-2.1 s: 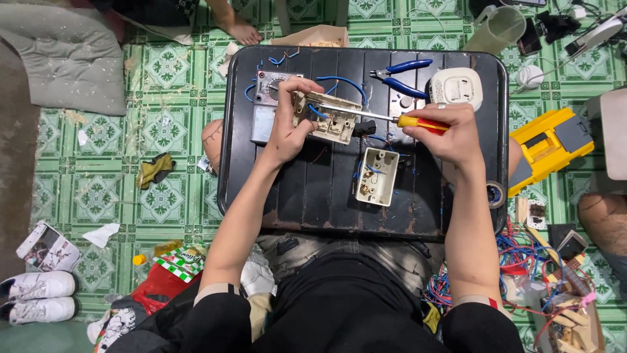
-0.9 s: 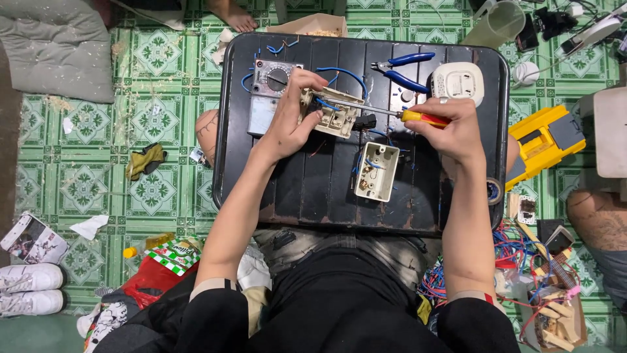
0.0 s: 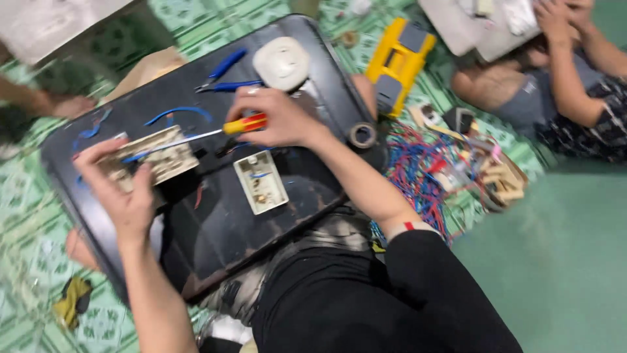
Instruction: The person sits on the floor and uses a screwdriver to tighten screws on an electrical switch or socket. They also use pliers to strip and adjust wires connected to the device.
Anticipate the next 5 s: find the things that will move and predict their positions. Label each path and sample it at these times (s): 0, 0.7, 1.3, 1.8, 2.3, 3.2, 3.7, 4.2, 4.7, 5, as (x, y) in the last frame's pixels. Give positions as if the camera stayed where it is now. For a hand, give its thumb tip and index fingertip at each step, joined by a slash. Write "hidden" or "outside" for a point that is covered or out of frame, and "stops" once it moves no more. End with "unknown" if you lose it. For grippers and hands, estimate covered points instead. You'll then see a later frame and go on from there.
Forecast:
cream switch faceplate: (152, 160) (159, 159) (158, 158) (161, 156) (143, 143) (137, 137) (135, 150) (135, 147) (139, 146) (130, 143)
yellow and red screwdriver: (216, 131) (223, 127) (222, 129) (220, 128) (215, 120) (206, 132) (212, 123) (208, 128) (204, 123) (209, 120)
left hand: (140, 164)/(114, 149) (149, 165)/(126, 149) (150, 159)/(124, 147) (133, 154)/(135, 149) (126, 149)/(82, 146) (121, 153)/(95, 143) (111, 153)/(102, 139) (109, 152)/(100, 137) (115, 150)/(99, 137) (113, 157)/(88, 137)
right hand: (234, 137)/(230, 123) (238, 130)/(235, 122) (237, 132)/(235, 124) (236, 133)/(231, 121) (230, 126)/(224, 113) (226, 135)/(225, 123) (231, 127)/(228, 110) (227, 130)/(223, 116) stops

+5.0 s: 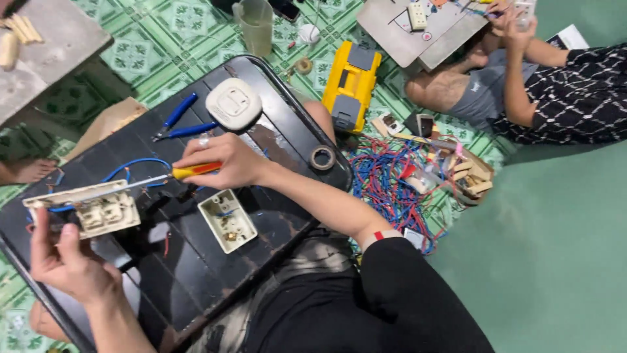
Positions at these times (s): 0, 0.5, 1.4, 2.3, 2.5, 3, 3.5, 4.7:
cream switch faceplate: (88, 210) (78, 214) (91, 206) (56, 207) (64, 211) (73, 212) (83, 211) (127, 197)
yellow and red screwdriver: (162, 177) (182, 166) (169, 167) (93, 162) (80, 193) stops
short blue wire: (203, 189) (203, 189) (203, 189) (203, 189) (203, 189) (201, 188) (189, 186) (131, 209)
left hand: (70, 228)/(41, 212) (76, 226)/(39, 215) (93, 217)/(37, 215) (69, 216)/(22, 228) (72, 216)/(25, 228) (83, 216)/(34, 227) (94, 216)/(52, 218) (140, 210)/(104, 196)
right hand: (186, 181)/(174, 166) (186, 176)/(176, 158) (215, 162)/(219, 155) (160, 172)/(161, 173) (161, 168)/(162, 168) (197, 182)/(200, 178) (194, 183)/(195, 184) (138, 198)/(131, 207)

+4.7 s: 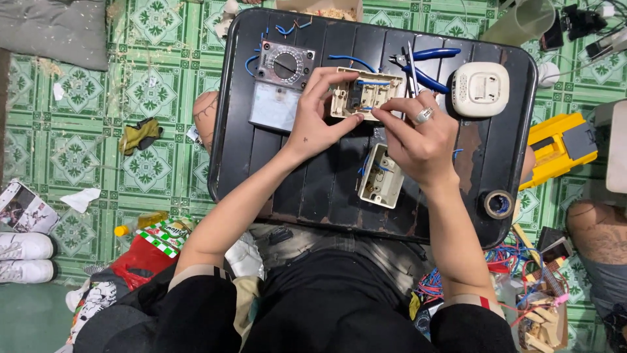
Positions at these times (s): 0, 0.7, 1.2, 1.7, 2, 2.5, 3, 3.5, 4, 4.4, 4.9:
cream switch faceplate: (367, 95) (364, 92) (360, 94) (367, 87) (365, 89) (363, 89) (360, 88) (362, 91) (359, 91) (349, 85) (357, 101)
left hand: (362, 112)/(358, 79) (356, 109)/(356, 74) (358, 113)/(353, 78) (350, 98)/(349, 89) (357, 107)/(355, 92) (355, 107)/(352, 98) (355, 105)/(351, 98) (357, 110)/(354, 104) (355, 110)/(352, 104) (349, 100)/(345, 99) (358, 114)/(353, 110)
right hand: (390, 109)/(375, 109) (386, 110)/(376, 114) (380, 111)/(366, 111) (391, 107)/(382, 106) (387, 107)/(377, 112) (384, 104)/(377, 113) (378, 103)/(375, 106) (372, 104)/(369, 103) (380, 111)/(377, 118) (384, 110)/(382, 104) (381, 103)/(377, 100)

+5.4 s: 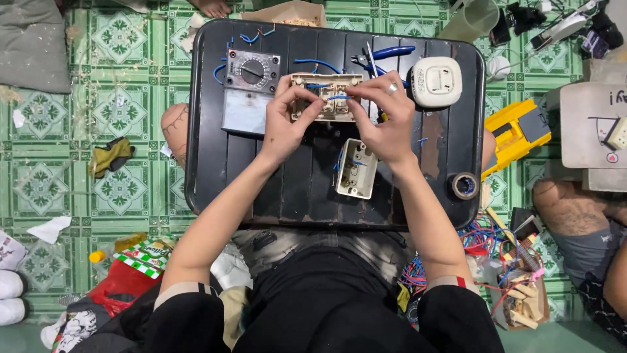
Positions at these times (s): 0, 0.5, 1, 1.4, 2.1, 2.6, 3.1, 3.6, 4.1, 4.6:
short blue wire: (338, 97) (361, 87) (348, 105) (345, 106) (339, 111) (327, 108) stops
left hand: (321, 103)/(319, 102) (318, 96)/(319, 91) (329, 110)/(324, 87) (332, 111)/(330, 94) (333, 112)/(335, 97) (323, 105)/(325, 90) (324, 107)/(329, 98) (323, 107)/(334, 97) (318, 105)/(330, 92) (329, 106)/(331, 95)
right hand: (348, 96)/(345, 87) (376, 83)/(374, 91) (358, 99)/(360, 107) (354, 99)/(355, 108) (349, 103)/(349, 115) (333, 108)/(331, 120) (332, 113)/(329, 107) (333, 109)/(331, 108) (329, 110)/(324, 108) (334, 107)/(332, 104)

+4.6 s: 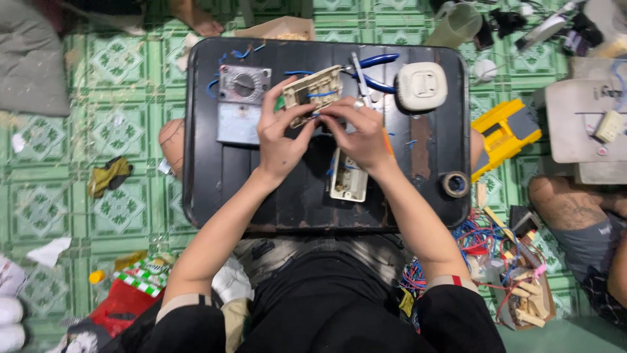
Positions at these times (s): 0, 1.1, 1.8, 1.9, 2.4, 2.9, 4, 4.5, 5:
cream switch faceplate: (313, 94) (316, 97) (313, 100) (313, 99) (318, 96) (311, 94) (307, 90) (302, 85) (304, 86)
short blue wire: (315, 116) (329, 114) (327, 114) (327, 114) (324, 113) (318, 108) (308, 104) (300, 96) (301, 96)
left hand: (316, 114)/(316, 103) (317, 115)/(315, 109) (306, 117)/(303, 112) (305, 117)/(302, 112) (309, 117)/(305, 111) (302, 111)/(297, 100) (306, 109)/(303, 102) (298, 101)/(296, 101) (298, 100)/(294, 93)
right hand: (320, 114)/(318, 111) (338, 112)/(333, 111) (337, 109)/(332, 111) (336, 110)/(331, 111) (335, 108)/(330, 110) (327, 110)/(325, 111) (338, 99)/(337, 93) (359, 103)/(354, 98) (345, 134)/(348, 119)

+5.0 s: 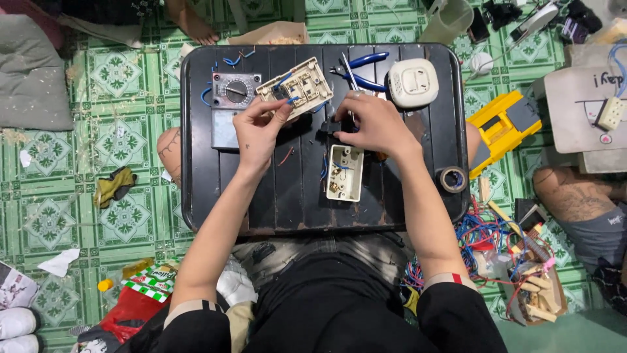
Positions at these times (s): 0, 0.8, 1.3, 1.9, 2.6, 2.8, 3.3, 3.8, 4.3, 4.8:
cream switch faceplate: (295, 90) (298, 96) (308, 105) (318, 110) (305, 95) (303, 95) (299, 93) (318, 127) (319, 130) (309, 145)
short blue wire: (293, 100) (296, 104) (309, 114) (318, 128) (295, 114) (294, 113) (295, 107) (321, 132) (320, 138) hidden
black switch module: (331, 127) (339, 113) (323, 111) (316, 114) (384, 94) (389, 92) (376, 76) (368, 84) (366, 98) (322, 123)
left hand: (290, 105)/(285, 98) (294, 109)/(288, 100) (304, 118)/(302, 113) (312, 129)/(309, 122) (289, 116)/(286, 112) (288, 115)/(283, 113) (291, 112)/(285, 110) (315, 134)/(312, 130) (309, 140)/(304, 107) (312, 128)/(309, 109)
right hand: (339, 135)/(341, 120) (342, 131)/(341, 107) (322, 119)/(322, 95) (322, 116)/(317, 96) (406, 102)/(373, 76) (413, 96)/(379, 71) (393, 72)/(370, 65) (365, 88)/(371, 77) (363, 96)/(378, 96) (323, 129)/(327, 110)

